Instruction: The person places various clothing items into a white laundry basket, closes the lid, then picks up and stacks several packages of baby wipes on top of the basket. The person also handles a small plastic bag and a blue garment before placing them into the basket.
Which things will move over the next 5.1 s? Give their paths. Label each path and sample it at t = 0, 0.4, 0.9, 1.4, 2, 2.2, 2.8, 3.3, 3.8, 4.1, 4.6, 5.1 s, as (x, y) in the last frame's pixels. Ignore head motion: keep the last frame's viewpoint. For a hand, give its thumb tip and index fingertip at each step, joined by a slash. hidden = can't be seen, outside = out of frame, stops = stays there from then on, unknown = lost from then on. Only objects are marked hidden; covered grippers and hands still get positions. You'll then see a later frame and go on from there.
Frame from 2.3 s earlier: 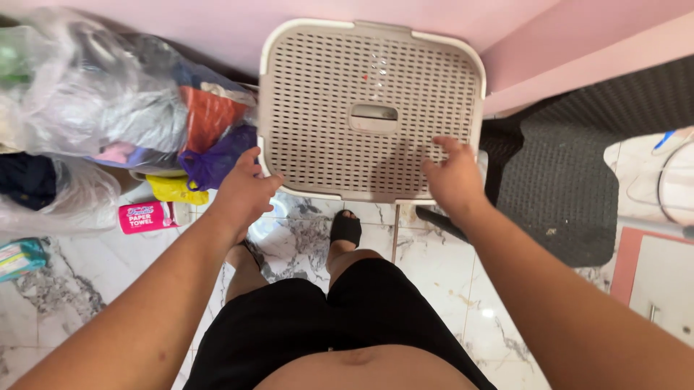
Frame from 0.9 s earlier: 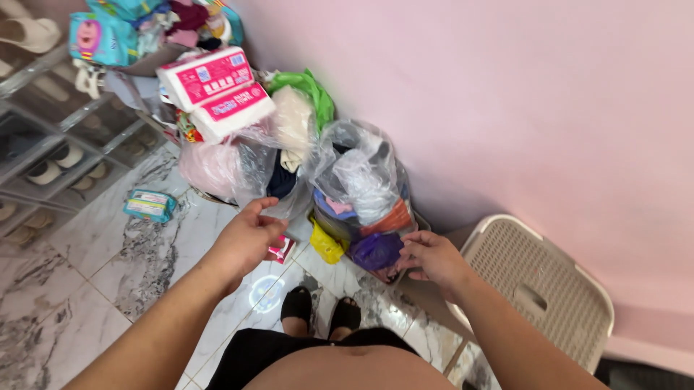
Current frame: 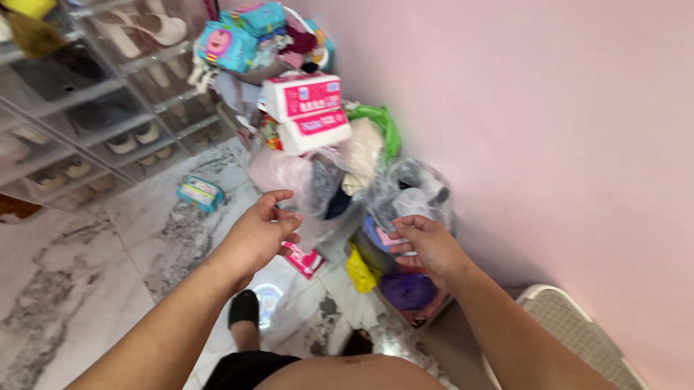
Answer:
turquoise baby wipes pack: (226, 48) (226, 48) (226, 48) (226, 48) (226, 48) (226, 48) (226, 48) (226, 48) (228, 38) (229, 42) (219, 48) (230, 82)
left hand: (298, 219)/(292, 197) (215, 178)/(219, 157) (185, 134)/(189, 121) (175, 86)/(176, 79) (154, 21)/(157, 18) (154, 10)/(156, 6) (182, 15)/(180, 9) (185, 11)/(182, 11) (200, 15)/(206, 27) (202, 18)/(206, 34) outside/(173, 13) (194, 27)/(210, 42)
right hand: (400, 227)/(394, 227) (321, 193)/(319, 194) (287, 143)/(283, 148) (273, 92)/(271, 99) (234, 40)/(233, 45) (228, 27)/(230, 33) (225, 16)/(241, 21) (210, 13)/(236, 25) (208, 9)/(236, 31) (205, 14)/(236, 30) (204, 13)/(224, 24) (224, 60)/(242, 68)

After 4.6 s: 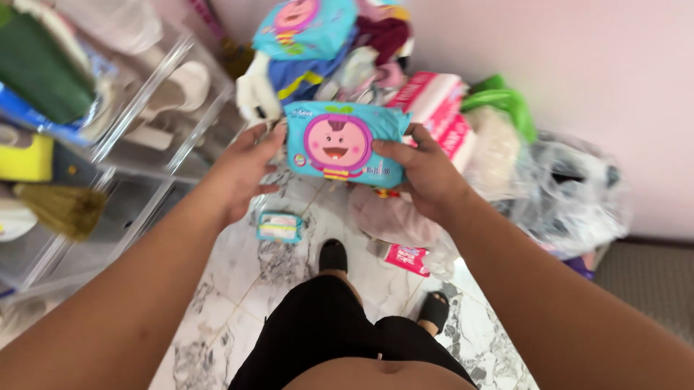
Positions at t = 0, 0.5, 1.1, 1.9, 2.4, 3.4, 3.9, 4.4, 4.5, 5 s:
turquoise baby wipes pack: (345, 144) (463, 248) outside outside outside outside (616, 389) (461, 236) (444, 209) (411, 167)
left hand: (281, 130)/(268, 128) (442, 224)/(424, 203) outside outside outside outside/(681, 381) (509, 335)/(460, 293) (388, 254)/(364, 222) (372, 241)/(353, 208) (314, 196)/(313, 173)
right hand: (378, 143)/(386, 130) (523, 266)/(507, 233) outside outside outside outside (555, 331)/(514, 276) (447, 208)/(435, 184) (438, 191)/(437, 168) (426, 162)/(426, 154)

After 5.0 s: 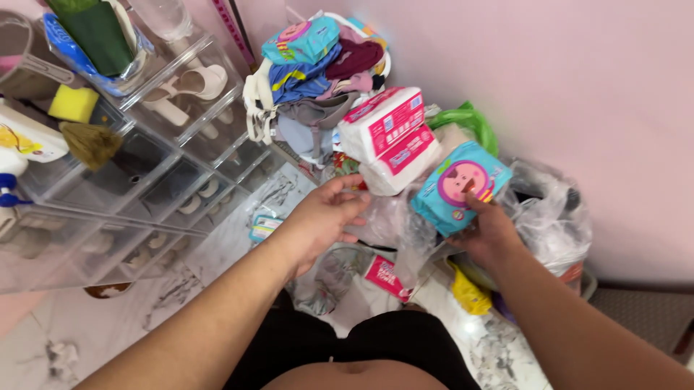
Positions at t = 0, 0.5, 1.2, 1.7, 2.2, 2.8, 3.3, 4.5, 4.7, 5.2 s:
turquoise baby wipes pack: (461, 187) (449, 166) (424, 183) (418, 193) stops
left hand: (368, 199)/(366, 183) (337, 175)/(342, 167) (320, 195)/(328, 189) (316, 205)/(325, 203) (322, 214)/(332, 215) (310, 229)/(319, 235) (307, 244)/(311, 254) (302, 303)/(302, 304) (300, 306)/(301, 308) (299, 310)/(298, 311)
right hand: (469, 194)/(468, 189) (449, 170)/(451, 163) (416, 188)/(419, 183) (402, 209)/(411, 202) (361, 240)/(365, 236) (343, 261)/(348, 257) (331, 275)/(336, 272) (309, 309)/(312, 306) (307, 314)/(311, 312) (301, 316)/(313, 306)

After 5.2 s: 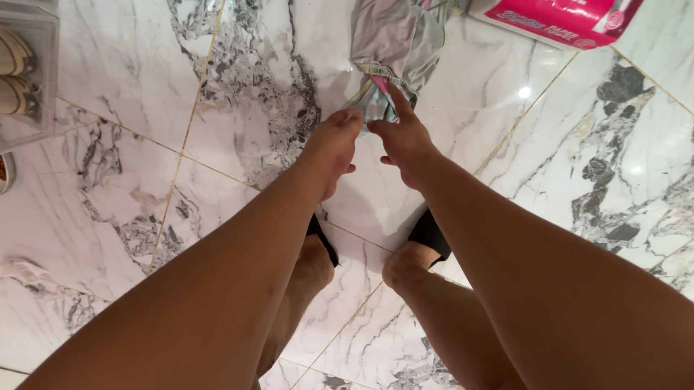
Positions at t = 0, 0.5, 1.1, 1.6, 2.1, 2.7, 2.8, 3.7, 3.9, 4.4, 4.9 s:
pastel tie-dye garment: (396, 54) (385, 39) (409, 39) hidden hidden hidden hidden hidden hidden hidden hidden
left hand: (358, 115)/(358, 114) (348, 119)/(351, 123) (359, 140)/(332, 90) (437, 195)/outside unknown
right hand: (370, 126)/(389, 86) (365, 128)/(382, 98) (386, 125)/(386, 83) unknown

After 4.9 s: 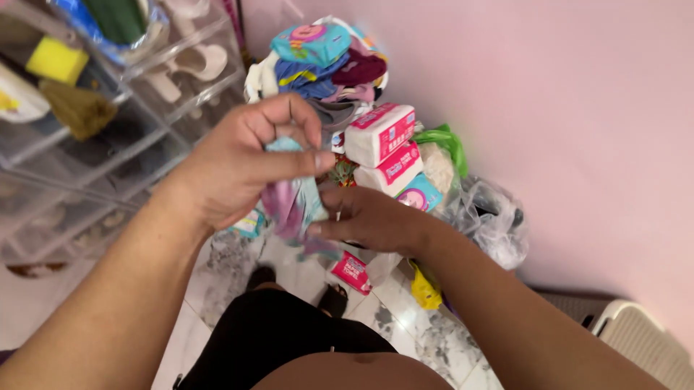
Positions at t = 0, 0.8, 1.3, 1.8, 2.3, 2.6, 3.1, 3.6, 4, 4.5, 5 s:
pastel tie-dye garment: (293, 200) (268, 145) (239, 138) (220, 97) (211, 94) (211, 94) (222, 116) (266, 131) (297, 119) (359, 134) (324, 124)
blue jersey with yellow trim: (309, 77) (309, 77) (309, 77) (309, 77) (308, 50) (313, 53) (352, 82) (387, 80) (422, 60) (499, 107) (453, 182)
left hand: (325, 164)/(315, 145) (275, 148)/(276, 140) (251, 115)/(248, 124) (223, 78)/(224, 97) (213, 72)/(217, 88) (214, 73)/(219, 88) (232, 90)/(231, 98) (263, 106)/(272, 95) (333, 99)/(327, 46) (391, 89)/(400, 58) (389, 97)/(385, 96)
right hand: (312, 232)/(330, 227) (271, 121)/(281, 127) (324, 98)/(322, 79) (303, 83)/(288, 50) (322, 76)/(302, 48) (319, 72)/(315, 66) (363, 91)/(381, 95) (412, 70)/(407, 78) (485, 51)/(475, 45) (640, 85)/(655, 70) (592, 235)/(591, 218)

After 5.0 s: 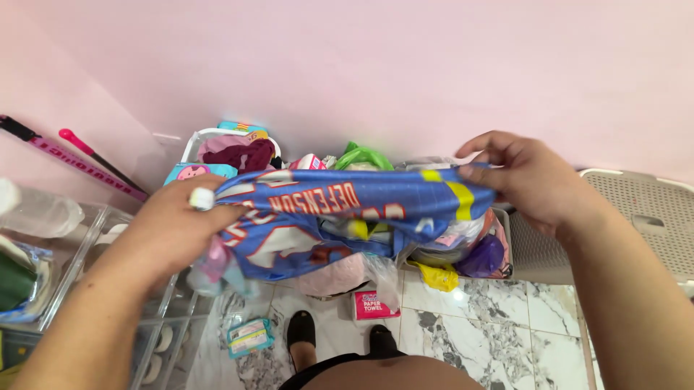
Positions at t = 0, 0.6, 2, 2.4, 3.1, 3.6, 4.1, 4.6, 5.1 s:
pastel tie-dye garment: (217, 265) (296, 308) (635, 295) outside (678, 126) outside hidden hidden hidden
blue jersey with yellow trim: (347, 217) (364, 274) outside outside outside outside outside outside outside
left hand: (247, 205)/(247, 203) (328, 271)/(317, 235) (690, 212)/(652, 214) outside outside outside outside outside (542, 222)/(531, 224)
right hand: (462, 173)/(455, 157) (413, 268)/(382, 226) outside outside outside/(692, 259) outside outside outside outside

